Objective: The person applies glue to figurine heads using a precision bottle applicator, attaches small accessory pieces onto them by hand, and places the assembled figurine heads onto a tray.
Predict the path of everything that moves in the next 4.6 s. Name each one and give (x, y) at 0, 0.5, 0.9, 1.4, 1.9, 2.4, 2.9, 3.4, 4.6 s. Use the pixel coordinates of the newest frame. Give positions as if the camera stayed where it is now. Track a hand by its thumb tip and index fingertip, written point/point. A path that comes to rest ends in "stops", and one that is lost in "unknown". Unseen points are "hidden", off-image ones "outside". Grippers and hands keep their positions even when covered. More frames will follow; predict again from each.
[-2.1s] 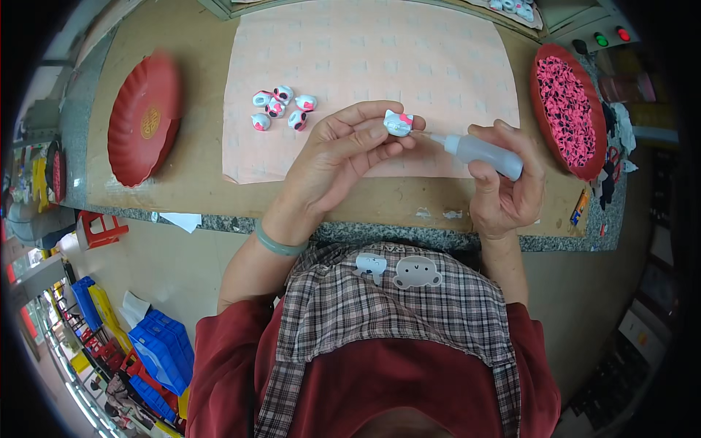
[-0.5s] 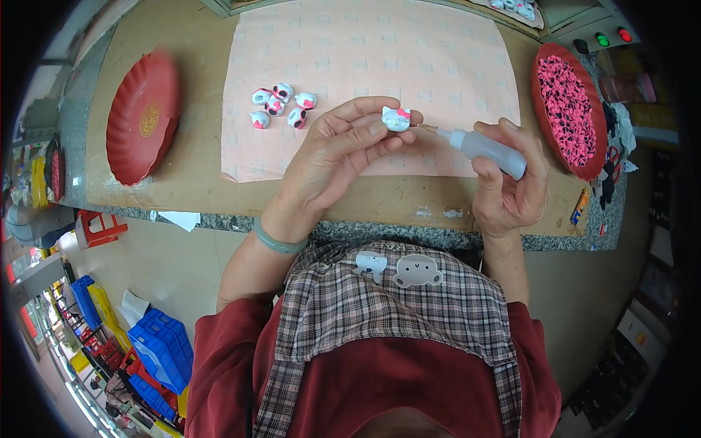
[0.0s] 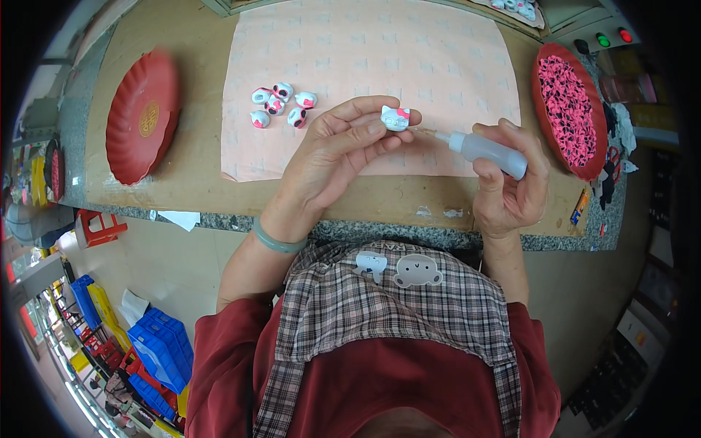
translucent glue bottle with needle tip: (490, 153) (485, 154) (496, 138) (454, 62) outside outside outside outside (450, 129)
white cat figurine head with pink bow: (394, 118) (396, 120) (392, 116) (379, 116) (365, 115) (365, 116) (360, 116) (362, 114) (386, 120)
right hand: (464, 160)/(506, 123) (466, 159)/(501, 120) (480, 145)/(507, 113) (431, 63)/(434, 49) outside outside outside outside (408, 136)/(413, 128)

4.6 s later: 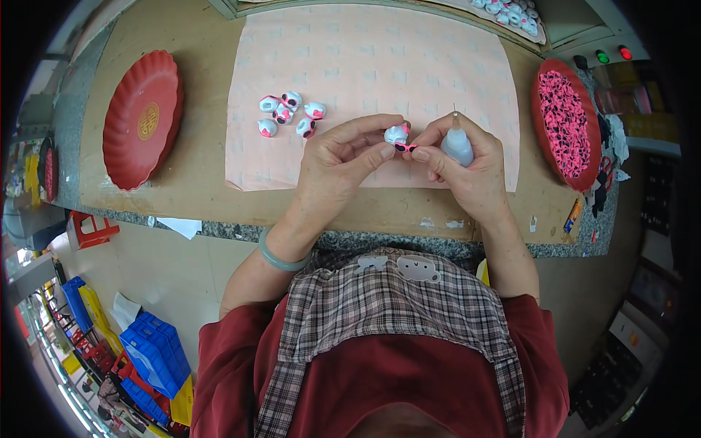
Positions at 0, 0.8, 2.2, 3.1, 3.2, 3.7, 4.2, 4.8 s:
translucent glue bottle with needle tip: (458, 146) (453, 169) (449, 162) (450, 147) (450, 145) (448, 155) (449, 162) (446, 156)
white cat figurine head with pink bow: (396, 135) (398, 138) (397, 143) (398, 142) (398, 142) (397, 144) (398, 146) (400, 150)
left hand: (393, 146)/(399, 118) (394, 156)/(396, 121) (395, 158)/(399, 128) (398, 156)/(402, 125) (399, 157)/(400, 125) (396, 157)/(400, 127) (396, 158)/(402, 130) (397, 159)/(402, 135)

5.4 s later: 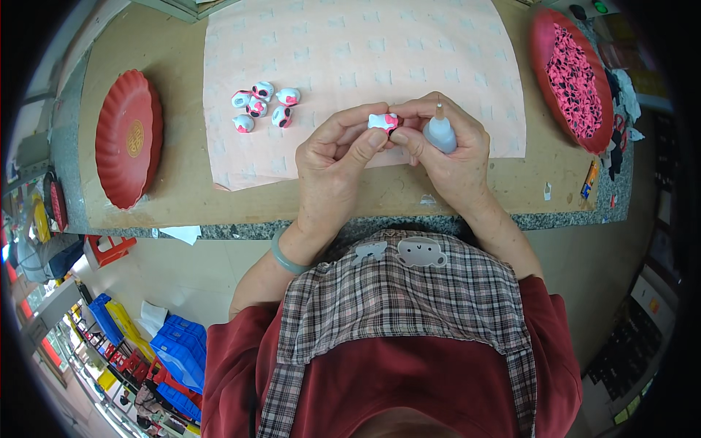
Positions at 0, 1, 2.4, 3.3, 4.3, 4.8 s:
translucent glue bottle with needle tip: (439, 134) (434, 126) (432, 121) (434, 118) (460, 107) (460, 110)
white cat figurine head with pink bow: (382, 123) (379, 122) (379, 123) (379, 123) (376, 123) (313, 121)
tiny pink and black sunglasses: (392, 129) (388, 128) hidden (384, 130) (377, 132) hidden
left hand: (380, 134)/(381, 107) (379, 133)/(377, 107) (375, 132)/(378, 112) (365, 124)/(376, 108) (377, 141)/(376, 98) (327, 134)/(319, 105)
right hand: (397, 132)/(397, 112) (392, 131)/(390, 112) (390, 128)/(393, 120) (393, 124)/(394, 116) (424, 107)/(416, 96) (427, 110)/(421, 100)

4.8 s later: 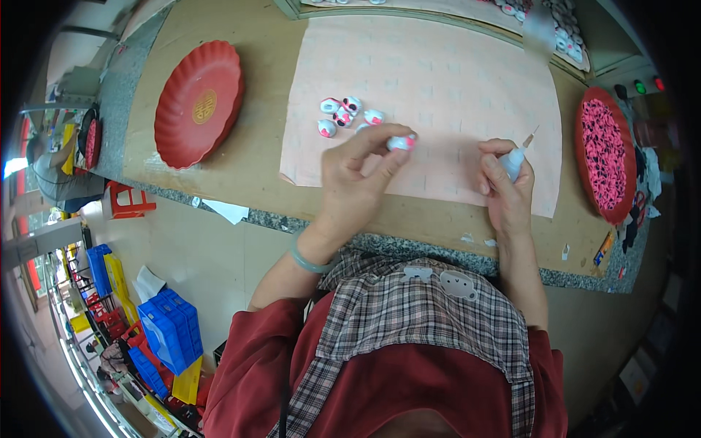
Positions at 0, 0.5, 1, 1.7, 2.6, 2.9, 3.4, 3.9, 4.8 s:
translucent glue bottle with needle tip: (512, 164) (510, 160) (504, 164) (501, 161) (538, 169) (544, 169) (546, 180) (542, 181) (535, 189)
white cat figurine head with pink bow: (401, 142) (320, 99) (323, 91) stops
white cat figurine head with pink bow: hidden hidden hidden (418, 35) (454, 144) (458, 149) (461, 157) stops
left hand: (404, 157)/(403, 131) (317, 106)/(313, 90) (376, 9)/outside (428, 44)/(427, 28) (439, 143)/(456, 123) (445, 154)/(461, 132) (451, 163)/(464, 140) (451, 164)/(462, 139) (453, 166)/(464, 145)
right hand: (486, 158)/(482, 149) (483, 155)/(481, 146) (479, 160)/(476, 152) (495, 157)/(494, 136) (532, 172)/(542, 146) (541, 169)/(552, 137) (551, 183)/(566, 136) (544, 182)/(560, 138) (524, 197)/(555, 156)

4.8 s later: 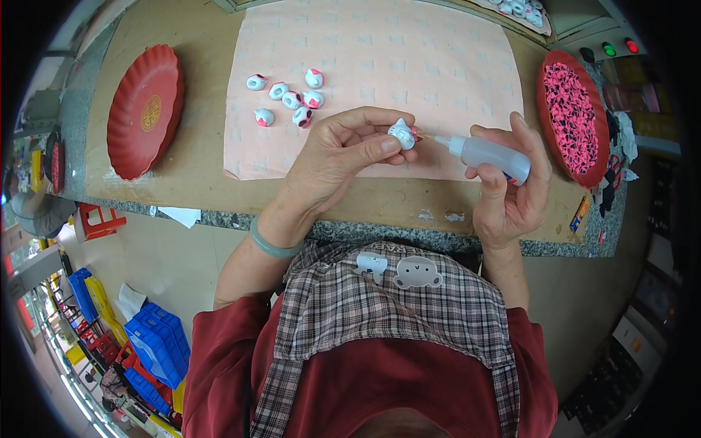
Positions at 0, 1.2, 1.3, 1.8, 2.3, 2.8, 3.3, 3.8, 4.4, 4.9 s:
translucent glue bottle with needle tip: (492, 158) (483, 161) (485, 161) (487, 161) (485, 162) (477, 161) (485, 151) (465, 77) outside (452, 6)
white cat figurine head with pink bow: (402, 135) (394, 125) (395, 126) (393, 124) (392, 124) (391, 124) (392, 118) (378, 121) (372, 121) (367, 121)
left hand: (396, 142)/(408, 118) (387, 131)/(400, 108) (385, 131)/(400, 108) (379, 126)/(397, 105) unknown
right hand: (479, 167)/(513, 119) (464, 173)/(503, 127) (464, 172)/(503, 126) (468, 174)/(505, 129) (463, 173)/(507, 130) (457, 171)/(494, 126) (468, 161)/(501, 121) (446, 81)/(455, 68) outside outside

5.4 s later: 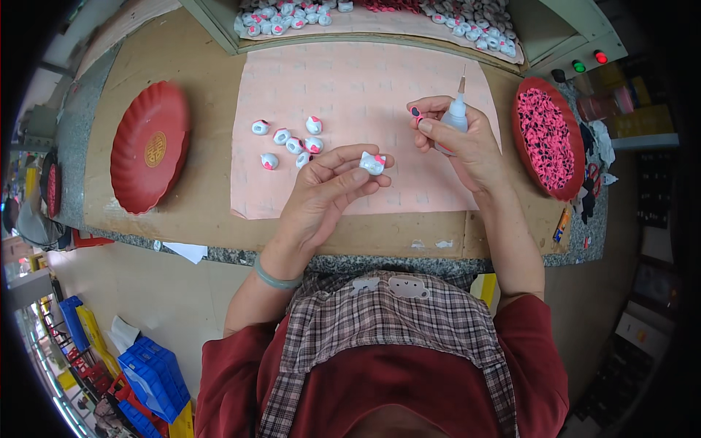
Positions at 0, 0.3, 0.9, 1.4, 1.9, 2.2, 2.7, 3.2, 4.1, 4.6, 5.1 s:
translucent glue bottle with needle tip: (453, 123) (457, 148) (441, 172) (438, 184) (438, 200) (437, 189) (436, 186) (429, 187) stops
white cat figurine head with pink bow: (372, 163) (382, 166) (385, 171) (386, 176) (389, 180) (393, 186) (393, 185) (387, 179) stops
tiny pink and black sunglasses: (416, 114) (415, 147) (391, 183) (390, 183) (391, 188) (393, 193) (396, 191) (390, 188) hidden hidden hidden
left hand: (362, 168)/(375, 148) (373, 173)/(383, 152) (382, 182)/(388, 156) (389, 189)/(391, 162) (385, 192)/(388, 166) (392, 198)/(398, 171) (389, 195)/(396, 170) (383, 188)/(386, 166) unknown
right hand: (423, 122)/(415, 110) (424, 154)/(420, 141) (404, 182)/(409, 172) (403, 183)/(412, 176) (402, 188)/(413, 181) (402, 196)/(410, 188) (407, 194)/(414, 188) (395, 189)/(400, 174) (393, 187)/(401, 182) stops

